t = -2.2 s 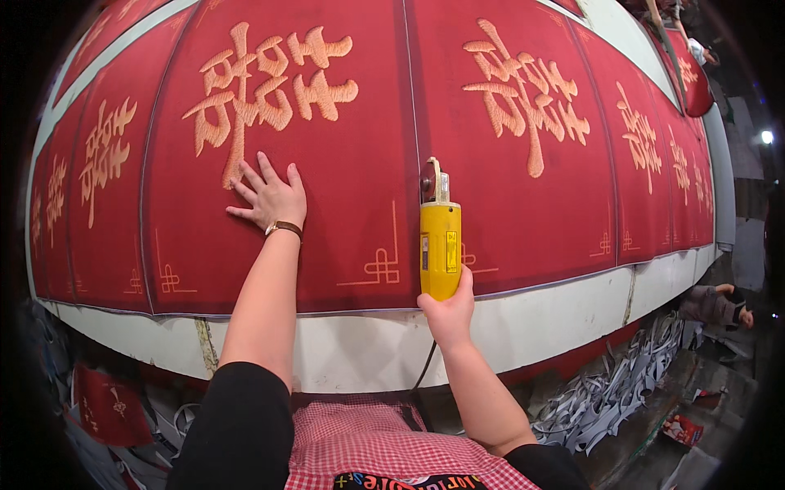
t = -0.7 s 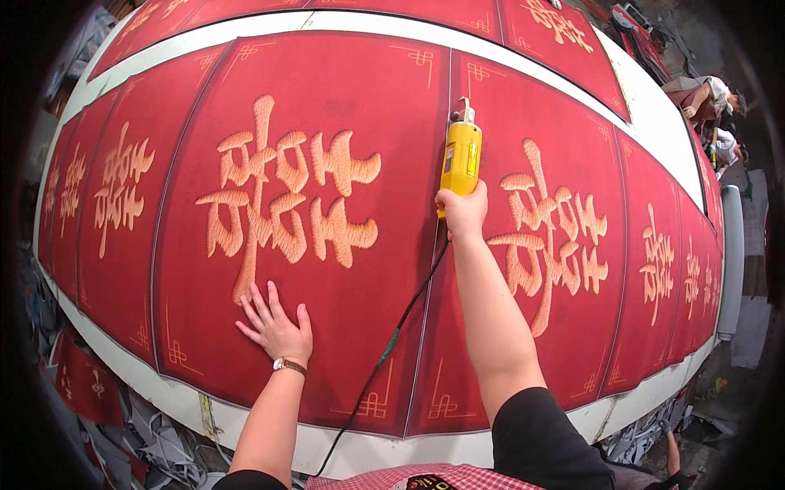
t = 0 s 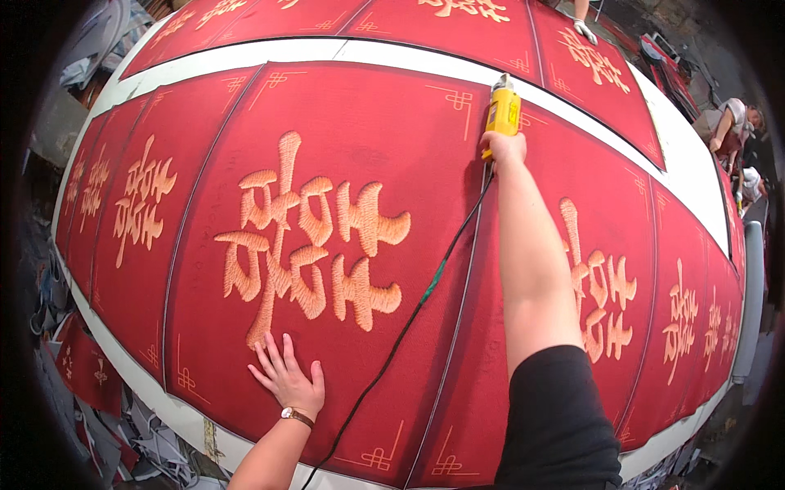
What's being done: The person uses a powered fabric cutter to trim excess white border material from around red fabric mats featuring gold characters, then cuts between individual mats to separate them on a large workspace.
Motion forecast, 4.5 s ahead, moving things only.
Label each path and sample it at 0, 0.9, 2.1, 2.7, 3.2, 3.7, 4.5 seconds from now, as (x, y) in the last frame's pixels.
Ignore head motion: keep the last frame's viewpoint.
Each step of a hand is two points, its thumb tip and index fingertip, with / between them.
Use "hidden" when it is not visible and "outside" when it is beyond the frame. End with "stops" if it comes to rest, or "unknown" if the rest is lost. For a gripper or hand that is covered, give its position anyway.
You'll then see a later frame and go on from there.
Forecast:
yellow electric fabric cutter: (503, 114) (500, 480) (583, 487) (592, 472) (609, 439) (624, 403) (652, 305)
left hand: (311, 364)/(283, 336) (302, 327)/(279, 308) (539, 437)/(533, 426) (538, 438)/(535, 427) (536, 443)/(533, 432) (545, 414)/(532, 405) (542, 394)/(534, 386)
right hand: (484, 141)/(503, 138) outside outside outside/(590, 484) (591, 470)/(603, 454) (607, 432)/(616, 417) (637, 333)/(643, 322)

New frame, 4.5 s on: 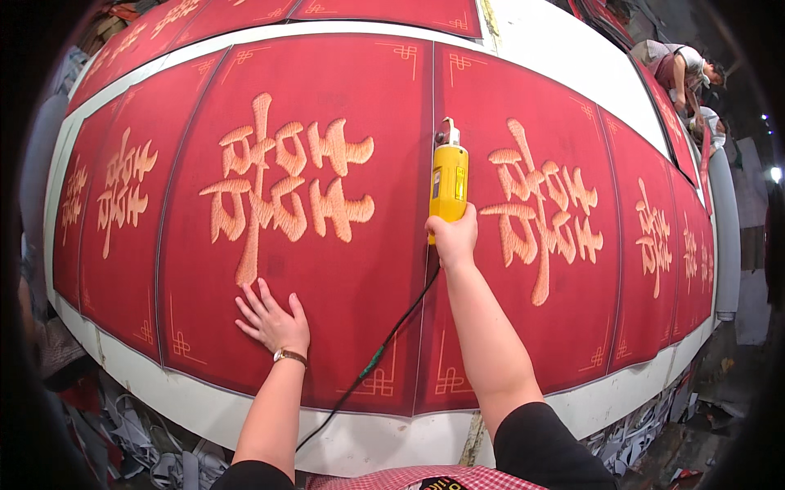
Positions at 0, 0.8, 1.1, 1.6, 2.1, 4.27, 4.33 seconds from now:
yellow electric fabric cutter: (449, 178) (449, 125) (447, 128) (454, 129) (447, 131) (506, 245) (520, 286)
left hand: (286, 298)/(256, 280) (297, 301)/(261, 281) (300, 301)/(262, 285) (306, 297)/(269, 282) (300, 303)/(264, 287) (283, 301)/(252, 283) (285, 296)/(254, 279)
right hand: (427, 218)/(448, 206) (433, 154)/(439, 148) (437, 156)/(448, 147) (441, 157)/(452, 148) (435, 161)/(446, 150) (510, 290)/(493, 264) (517, 340)/(502, 313)

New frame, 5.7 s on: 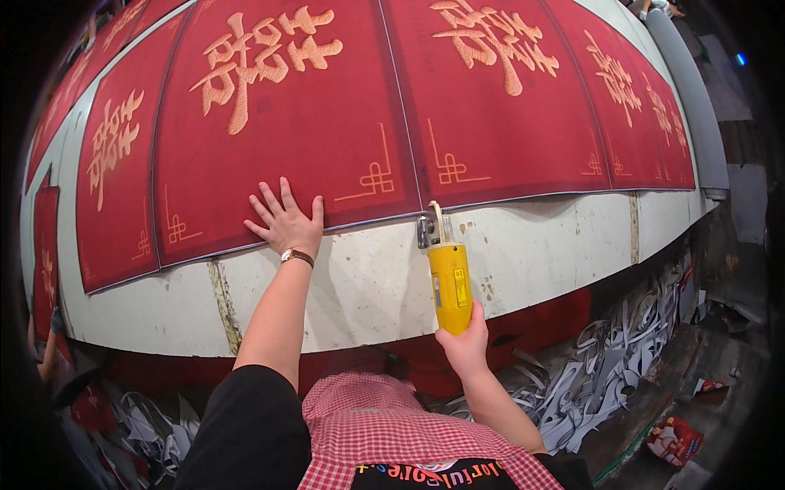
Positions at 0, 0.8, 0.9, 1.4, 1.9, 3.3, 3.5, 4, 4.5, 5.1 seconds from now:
yellow electric fabric cutter: (449, 274) (435, 175) (431, 163) (416, 100) (401, 35) outside (436, 16) (572, 236) (613, 253) (614, 221)
right hand: (441, 327)/(463, 296) (427, 229)/(448, 202) (422, 217)/(442, 192) (408, 142)/(425, 126) (391, 65)/(406, 56) outside (443, 40)/(428, 35) (573, 278)/(567, 257) (612, 291)/(614, 271) (617, 257)/(621, 238)

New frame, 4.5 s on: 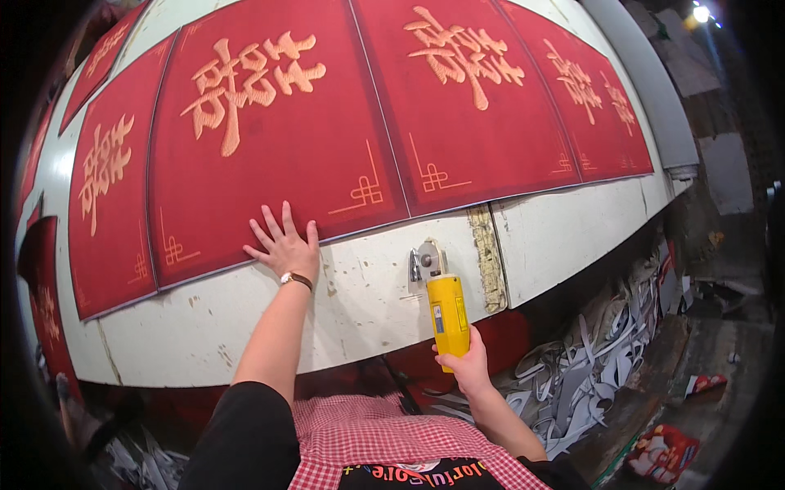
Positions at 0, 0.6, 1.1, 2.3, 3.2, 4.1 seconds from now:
yellow electric fabric cutter: (446, 305) (441, 261) (425, 202) (379, 51) outside (508, 175)
left hand: (308, 226)/(284, 205) (307, 230)/(283, 207) (310, 234)/(285, 212) (293, 193)/(264, 179) (300, 209)/(266, 193) (284, 187)/(255, 177)
right hand: (438, 360)/(451, 329) (442, 313)/(457, 282) (421, 254)/(437, 227) (372, 78)/(385, 70) (349, 10)/(361, 7) (520, 213)/(505, 197)

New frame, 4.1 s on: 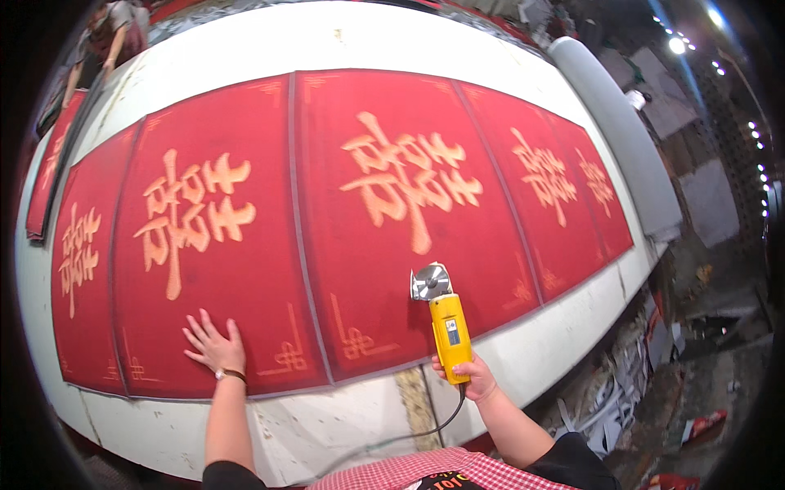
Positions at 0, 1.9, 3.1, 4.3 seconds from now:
yellow electric fabric cutter: (448, 325) (541, 300) (507, 194) (464, 95)
left hand: (227, 324)/(200, 311) (469, 339)/(454, 320) (460, 292)/(439, 280) (468, 306)/(445, 293)
right hand: (455, 369)/(443, 347) (542, 336)/(546, 316) (506, 220)/(508, 209) (458, 109)/(463, 106)

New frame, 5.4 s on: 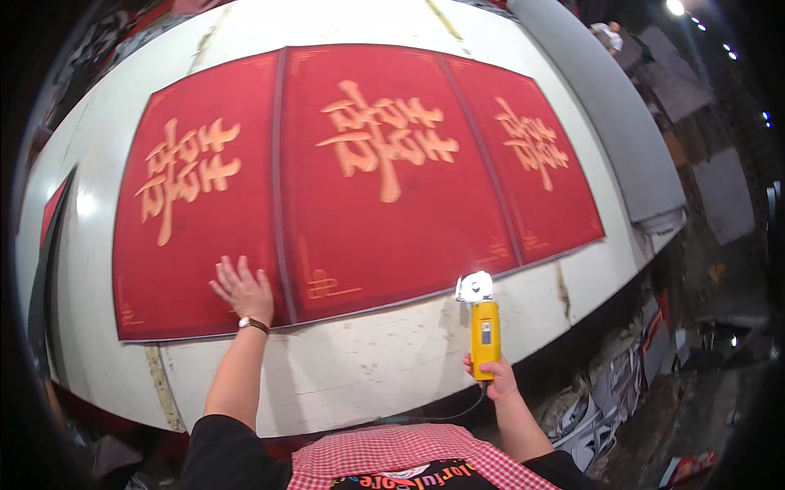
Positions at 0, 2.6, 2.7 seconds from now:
yellow electric fabric cutter: (485, 327) (504, 193) (501, 188)
left hand: (258, 273)/(240, 258) (428, 239)/(409, 222) (428, 238)/(409, 222)
right hand: (482, 368)/(476, 348) (503, 223)/(506, 210) (501, 215)/(503, 203)

